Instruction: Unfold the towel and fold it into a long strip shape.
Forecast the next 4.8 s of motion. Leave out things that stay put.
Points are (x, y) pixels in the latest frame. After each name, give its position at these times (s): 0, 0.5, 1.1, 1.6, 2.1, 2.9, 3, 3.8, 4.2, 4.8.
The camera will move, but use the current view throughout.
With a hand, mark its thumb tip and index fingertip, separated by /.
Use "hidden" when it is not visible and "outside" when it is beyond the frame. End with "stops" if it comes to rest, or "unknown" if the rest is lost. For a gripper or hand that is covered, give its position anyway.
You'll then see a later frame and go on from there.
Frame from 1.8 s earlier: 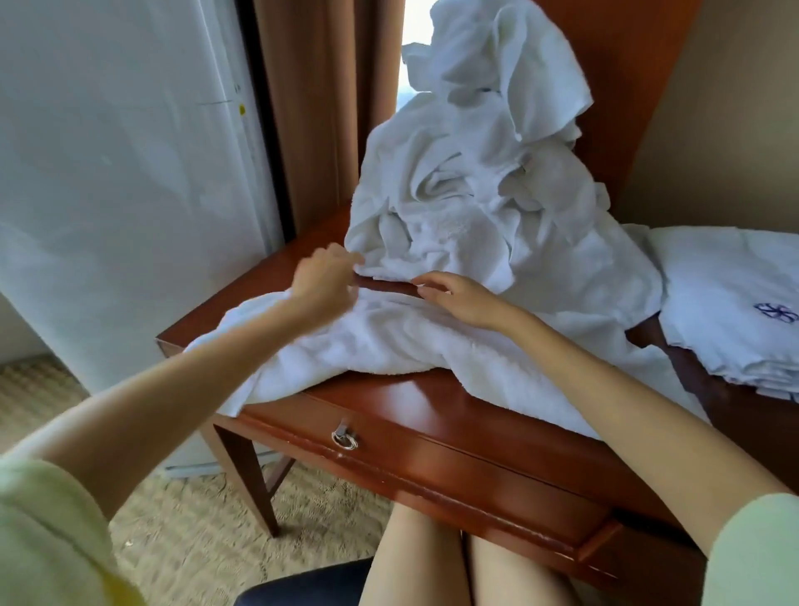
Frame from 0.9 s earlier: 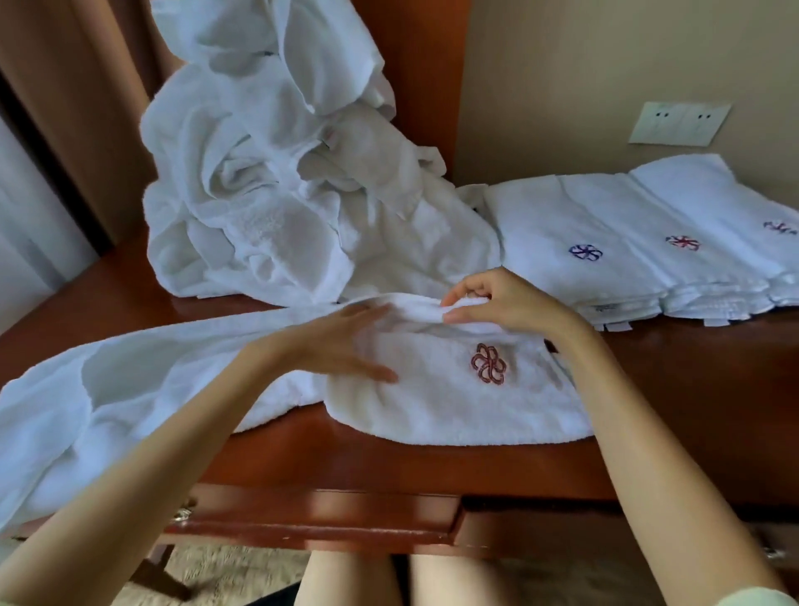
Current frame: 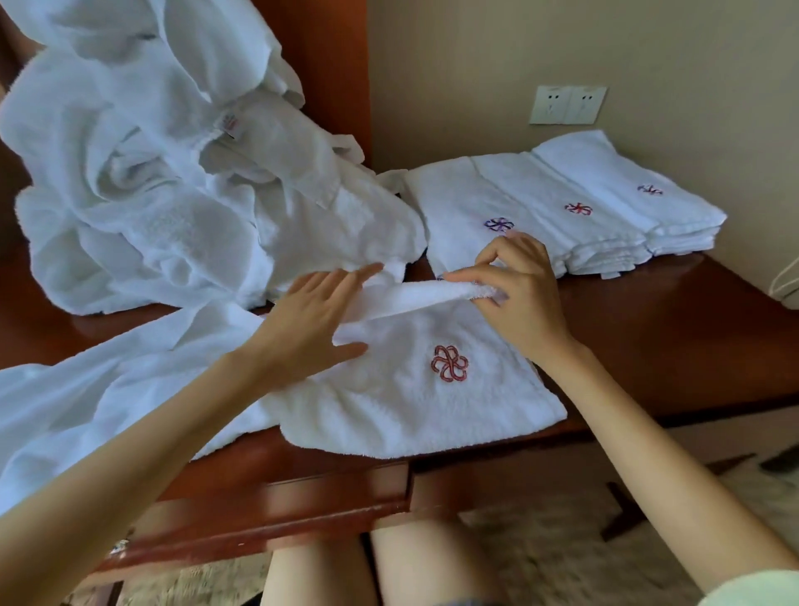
white towel with red flower emblem: (250, 381) (266, 384) (243, 352) (229, 357) (255, 373) (251, 378) (260, 377) (250, 392) (249, 414) (186, 434)
left hand: (364, 342)/(372, 278) (464, 401)/(474, 348) (422, 320)/(426, 296) (422, 312)/(424, 299) (19, 410)/outside outside outside outside outside (308, 354)/(286, 287)
right hand: (480, 276)/(453, 268) (543, 355)/(494, 315) (472, 329)/(465, 294) (529, 320)/(529, 300) (129, 363)/(121, 332) (32, 353)/(42, 334) (65, 333)/(75, 325) (8, 386)/outside (8, 371)/outside (359, 367)/(359, 317)

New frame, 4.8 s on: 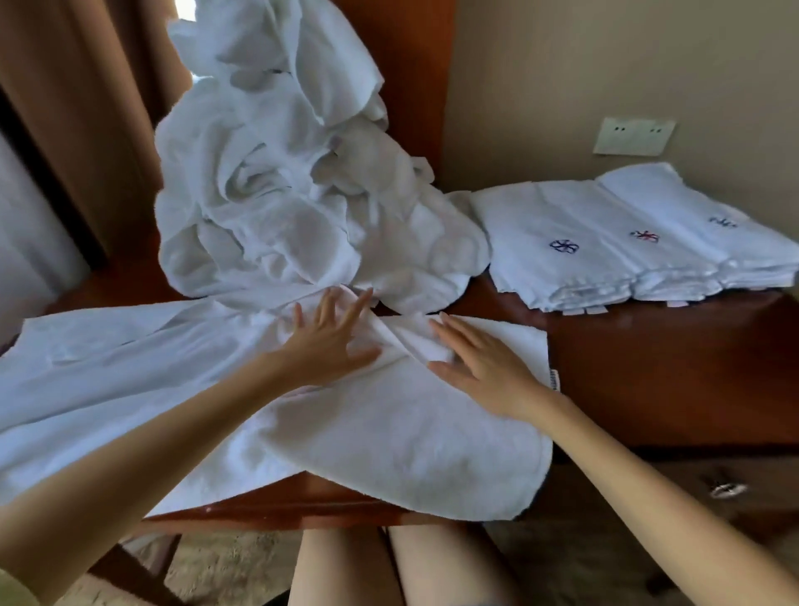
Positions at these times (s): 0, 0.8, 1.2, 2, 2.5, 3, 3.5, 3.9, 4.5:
white towel with red flower emblem: (275, 406) (309, 413) (318, 419) (340, 426) (334, 424) (325, 403) (290, 411) (292, 408) (309, 411)
left hand: (381, 348)/(366, 286) (359, 328)/(350, 278) (342, 351)/(346, 344) (375, 368)/(418, 350) (281, 370)/(272, 321) (102, 350)/(71, 336) outside outside (231, 332)/(211, 304)
right hand: (430, 364)/(429, 320) (476, 330)/(458, 301) (485, 350)/(463, 313) (538, 365)/(517, 332) (331, 347)/(312, 318) (174, 342)/(163, 301) (174, 349)/(158, 338) (131, 383)/(102, 360) (244, 344)/(231, 320)

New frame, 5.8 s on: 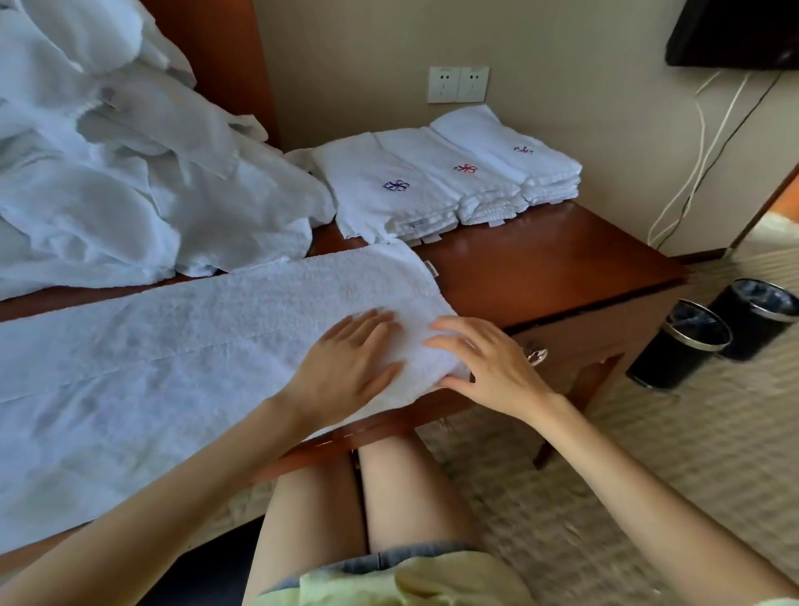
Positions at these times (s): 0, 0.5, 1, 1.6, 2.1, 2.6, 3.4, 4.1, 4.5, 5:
white towel with red flower emblem: (150, 381) (124, 363) (145, 350) (160, 319) (156, 325) (60, 371) (155, 344) (146, 335) (152, 343) (130, 347)
left hand: (399, 363)/(392, 328) (342, 363)/(351, 333) (306, 268)/(303, 290) (330, 255)/(323, 256) (333, 254)/(328, 253) (173, 367)/(167, 313) outside outside outside (221, 314)/(226, 281)
right hand: (438, 380)/(429, 343) (412, 304)/(435, 318) (392, 313)/(375, 276) (387, 247)/(400, 259) (388, 248)/(388, 224) (291, 281)/(283, 247) (98, 337)/(120, 341) (87, 308)/(131, 294) (94, 311)/(121, 307) (272, 279)/(238, 272)

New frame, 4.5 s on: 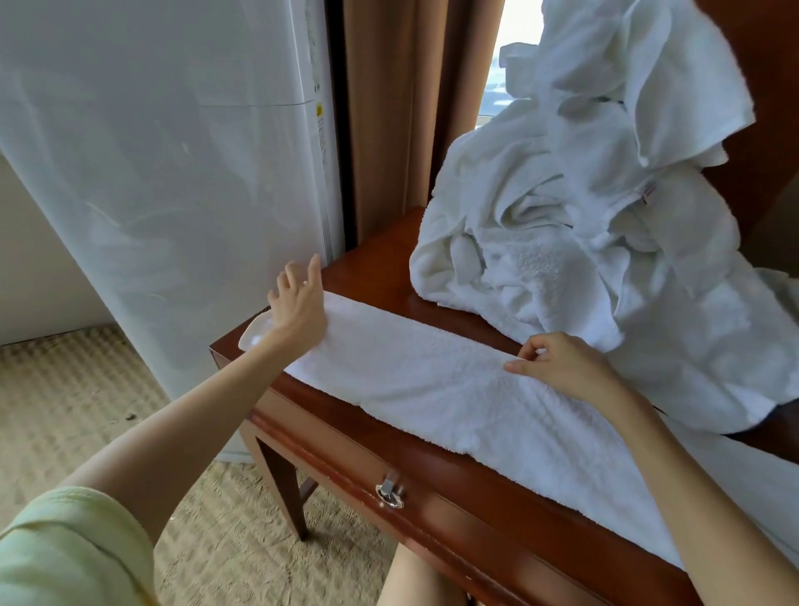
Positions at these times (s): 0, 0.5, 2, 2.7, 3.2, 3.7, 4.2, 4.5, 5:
white towel with red flower emblem: (524, 419) (519, 423) (531, 430) (518, 416) (546, 427) (590, 454) (734, 500) (733, 503) (734, 512)
left hand: (305, 307)/(312, 261) (636, 470)/(653, 428) (503, 396)/(509, 354) (280, 326)/(254, 320) (309, 307)/(283, 293) (651, 390)/(698, 348) (765, 584)/(791, 463) (752, 574)/(791, 484) (770, 540)/(746, 453)
right hand: (501, 363)/(518, 369) (698, 451)/(655, 412) (614, 407)/(599, 363) (319, 390)/(339, 339) (337, 345)/(344, 327) (665, 312)/(631, 321) outside outside outside

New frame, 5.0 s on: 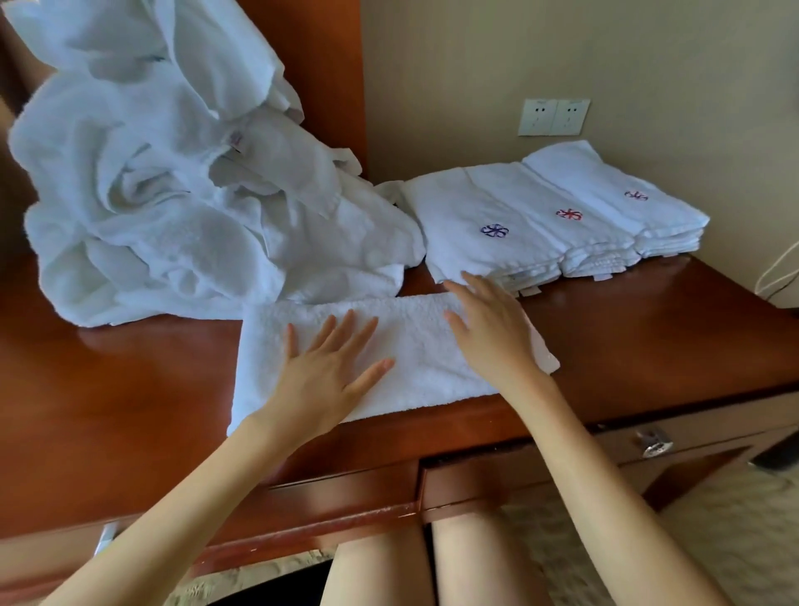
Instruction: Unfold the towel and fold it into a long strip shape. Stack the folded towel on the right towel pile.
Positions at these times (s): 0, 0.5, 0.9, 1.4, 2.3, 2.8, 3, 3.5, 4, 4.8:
white towel with red flower emblem: (387, 355) (380, 355) (389, 348) (432, 347) (437, 341) (449, 317) (445, 314) (450, 313) (436, 304) (415, 350)
left hand: (390, 360)/(377, 312) (279, 334)/(251, 309) (274, 344)/(272, 315) (274, 350)/(291, 351) (418, 383)/(410, 323) (426, 358)/(433, 289) (346, 344)/(408, 272) (424, 349)/(405, 274) (374, 290)/(364, 284) (347, 311)/(339, 285)
right hand: (448, 308)/(449, 275) (488, 315)/(526, 318) (488, 313)/(496, 285) (606, 335)/(570, 295) (533, 303)/(559, 287) (535, 222)/(547, 214) (517, 240)/(533, 227) (534, 214)/(547, 202) (538, 212)/(546, 202) (513, 322)/(531, 294)

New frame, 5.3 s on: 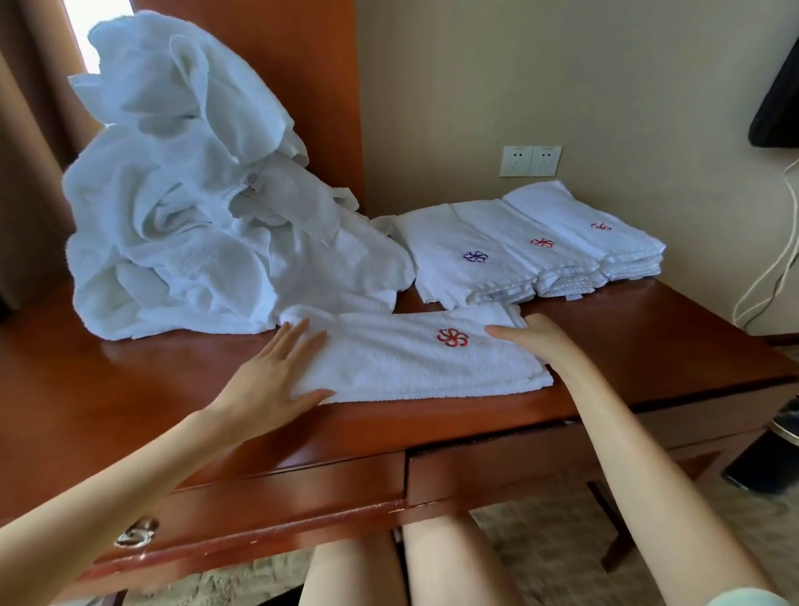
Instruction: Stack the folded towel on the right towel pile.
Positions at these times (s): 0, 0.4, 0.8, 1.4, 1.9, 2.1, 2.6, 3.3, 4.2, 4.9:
white towel with red flower emblem: (412, 356) (421, 366) (422, 367) (430, 358) (552, 225) (607, 175) (618, 130) (562, 193) (563, 195) (568, 187)
left hand: (334, 394)/(324, 323) (292, 400)/(332, 347) (350, 353)/(340, 318) (338, 325)/(306, 306) (544, 122)/(547, 56) (554, 138)/(486, 110) (605, 211)/(603, 215) (584, 214)/(571, 210) (582, 230)/(571, 208) (388, 261)/(382, 236)
right hand: (484, 326)/(511, 331) (499, 336)/(527, 323) (504, 339)/(520, 340) (433, 342)/(436, 316) (541, 171)/(540, 163) (611, 111)/(606, 104) (608, 72)/(614, 60) (564, 187)/(580, 208) (570, 203)/(568, 195) (463, 233)/(456, 219)

